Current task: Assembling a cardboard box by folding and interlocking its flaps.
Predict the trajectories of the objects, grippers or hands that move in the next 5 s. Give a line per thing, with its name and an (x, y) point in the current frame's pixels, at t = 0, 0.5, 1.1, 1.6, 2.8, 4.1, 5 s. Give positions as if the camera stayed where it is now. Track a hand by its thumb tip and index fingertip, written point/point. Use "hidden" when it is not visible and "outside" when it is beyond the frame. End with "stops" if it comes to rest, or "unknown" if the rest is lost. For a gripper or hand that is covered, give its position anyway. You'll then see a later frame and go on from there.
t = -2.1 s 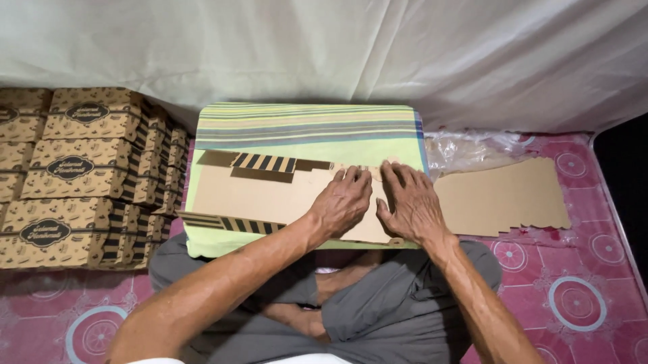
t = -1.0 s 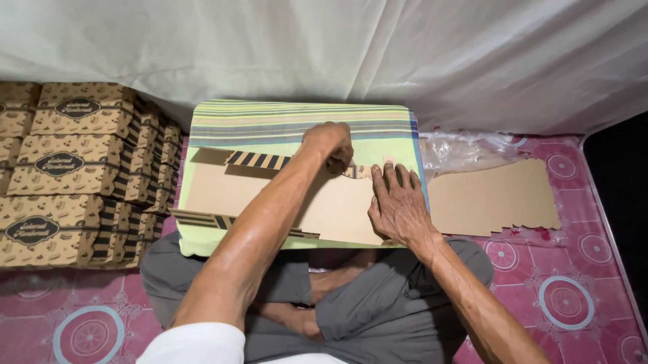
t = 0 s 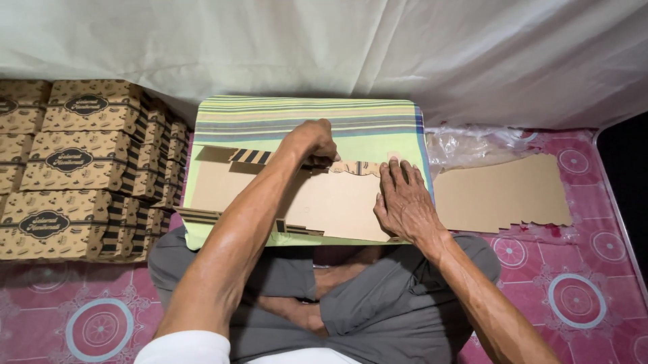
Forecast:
brown cardboard box blank with printed flaps: (304, 198) (305, 199) (309, 197) (311, 197) (292, 194) (322, 169) (320, 163)
left hand: (330, 166)/(326, 162) (325, 161)/(320, 162) (354, 160)/(329, 151) (353, 161)/(328, 151) (216, 161)/(214, 151) (296, 273)/(286, 248) (304, 254)/(309, 233)
right hand: (380, 198)/(384, 166) (401, 170)/(394, 149) (394, 172)/(392, 170) (397, 180)/(392, 169) (380, 236)/(374, 224) (334, 274)/(337, 244) (361, 256)/(347, 225)

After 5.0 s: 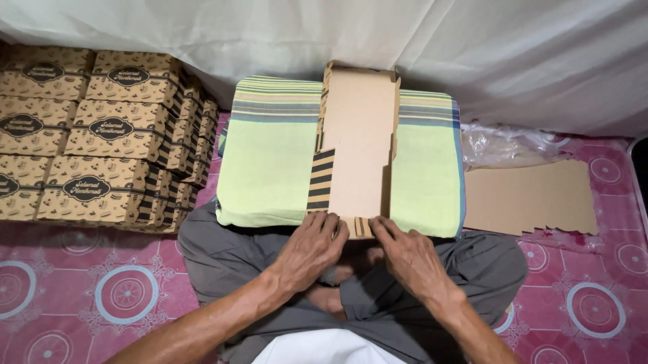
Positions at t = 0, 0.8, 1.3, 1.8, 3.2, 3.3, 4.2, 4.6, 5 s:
brown cardboard box blank with printed flaps: (357, 152) (354, 147) (354, 146) (355, 147) (353, 149) (352, 149) (358, 150) (361, 155) (349, 115)
left hand: (334, 241)/(341, 220) (313, 213)/(322, 201) (323, 207)/(326, 192) (330, 219)/(342, 202) (346, 215)/(348, 163) (331, 240)/(333, 190) (314, 193)/(314, 203) (313, 208)/(311, 200) (304, 190)/(300, 203)
right hand: (388, 248)/(377, 217) (395, 216)/(394, 214) (380, 219)/(376, 213) (377, 233)/(374, 225) (378, 232)/(376, 222) (379, 230)/(375, 223) (387, 221)/(386, 218) (399, 234)/(393, 226) (394, 192)/(390, 193)

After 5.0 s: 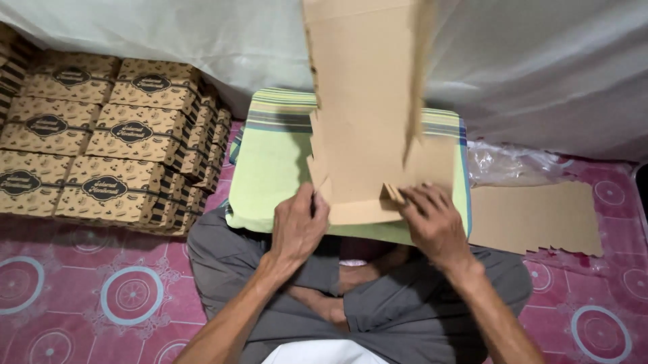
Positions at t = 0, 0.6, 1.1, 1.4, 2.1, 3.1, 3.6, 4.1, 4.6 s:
brown cardboard box blank with printed flaps: (364, 126) (348, 132) stops
left hand: (318, 196)/(313, 209) (329, 181)/(329, 198) (318, 170)/(317, 183) (318, 203)/(307, 197) (329, 206)/(318, 197) (333, 206)/(323, 200) (337, 206)/(326, 198) stops
right hand: (404, 202)/(401, 203) (342, 211)/(341, 194) (344, 206)/(340, 199) (342, 206)/(342, 201) (341, 203)/(347, 188) (343, 205)/(351, 191) (348, 203)/(351, 190) (350, 201)/(351, 188) (347, 202)/(355, 184)

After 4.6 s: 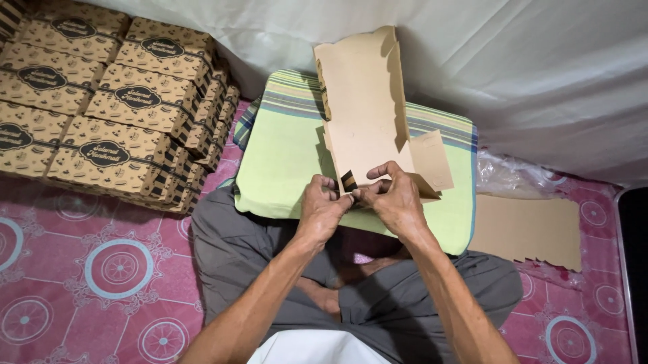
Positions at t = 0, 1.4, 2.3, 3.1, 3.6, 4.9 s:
left hand: (348, 199)/(336, 186) (347, 197)/(350, 201) (347, 199)/(346, 209) (353, 201)/(345, 208) (341, 188)/(343, 204) (330, 139)/(338, 134)
right hand: (359, 196)/(367, 178) (355, 196)/(360, 186) (352, 201)/(353, 195) (358, 188)/(350, 182) (364, 206)/(360, 199) (381, 185)/(371, 161)

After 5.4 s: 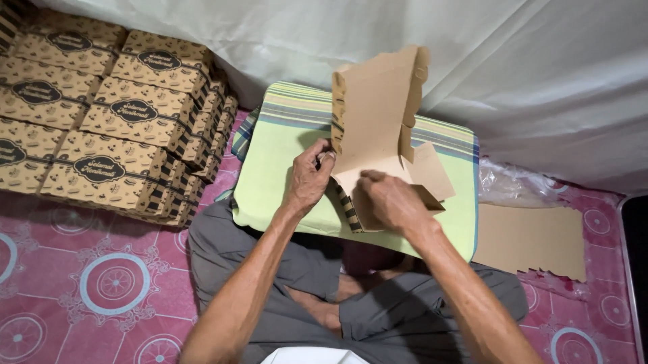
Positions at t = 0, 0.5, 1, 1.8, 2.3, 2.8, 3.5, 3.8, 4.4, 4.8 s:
brown cardboard box blank with printed flaps: (372, 145) (375, 146) (375, 147) (376, 147) (376, 148) (370, 142) (367, 147) (390, 156) (397, 159) (424, 183)
left hand: (332, 157)/(337, 156) (334, 158)/(339, 158) (335, 159)/(340, 160) (337, 162)/(341, 162) (335, 164)/(340, 163) (334, 150)/(336, 148) (337, 158)/(328, 150) (346, 179)/(348, 173) (344, 190)/(349, 173) (366, 183)/(372, 166)
right hand: (385, 201)/(363, 185) (392, 198)/(371, 176) (392, 189)/(378, 175) (373, 202)/(347, 184) (391, 185)/(386, 175) (353, 205)/(353, 200) (353, 212)/(345, 199) (363, 186)/(364, 170) (352, 191)/(353, 188) (374, 184)/(371, 182)

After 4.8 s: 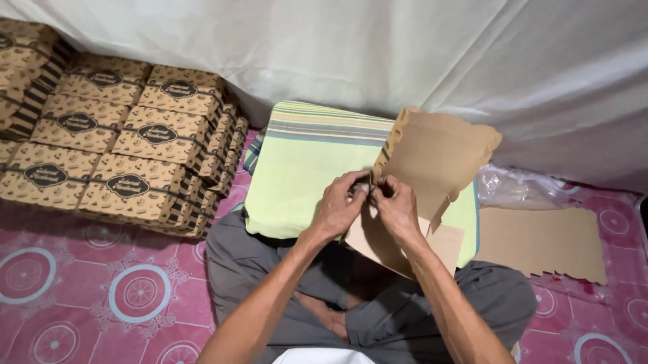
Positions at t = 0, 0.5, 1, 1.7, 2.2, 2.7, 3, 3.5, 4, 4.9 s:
left hand: (363, 188)/(369, 173) (352, 182)/(358, 174) (354, 180)/(359, 173) (347, 194)/(344, 195) (344, 191)/(342, 191) (347, 192)/(342, 182) (353, 188)/(339, 178) (355, 189)/(342, 181) (355, 191)/(345, 181) (350, 185)/(342, 182)
right hand: (373, 190)/(371, 189) (362, 178)/(362, 181) (364, 182)/(364, 187) (376, 190)/(367, 193) (371, 187)/(364, 197) (370, 186)/(365, 194) (364, 187)/(366, 195) stops

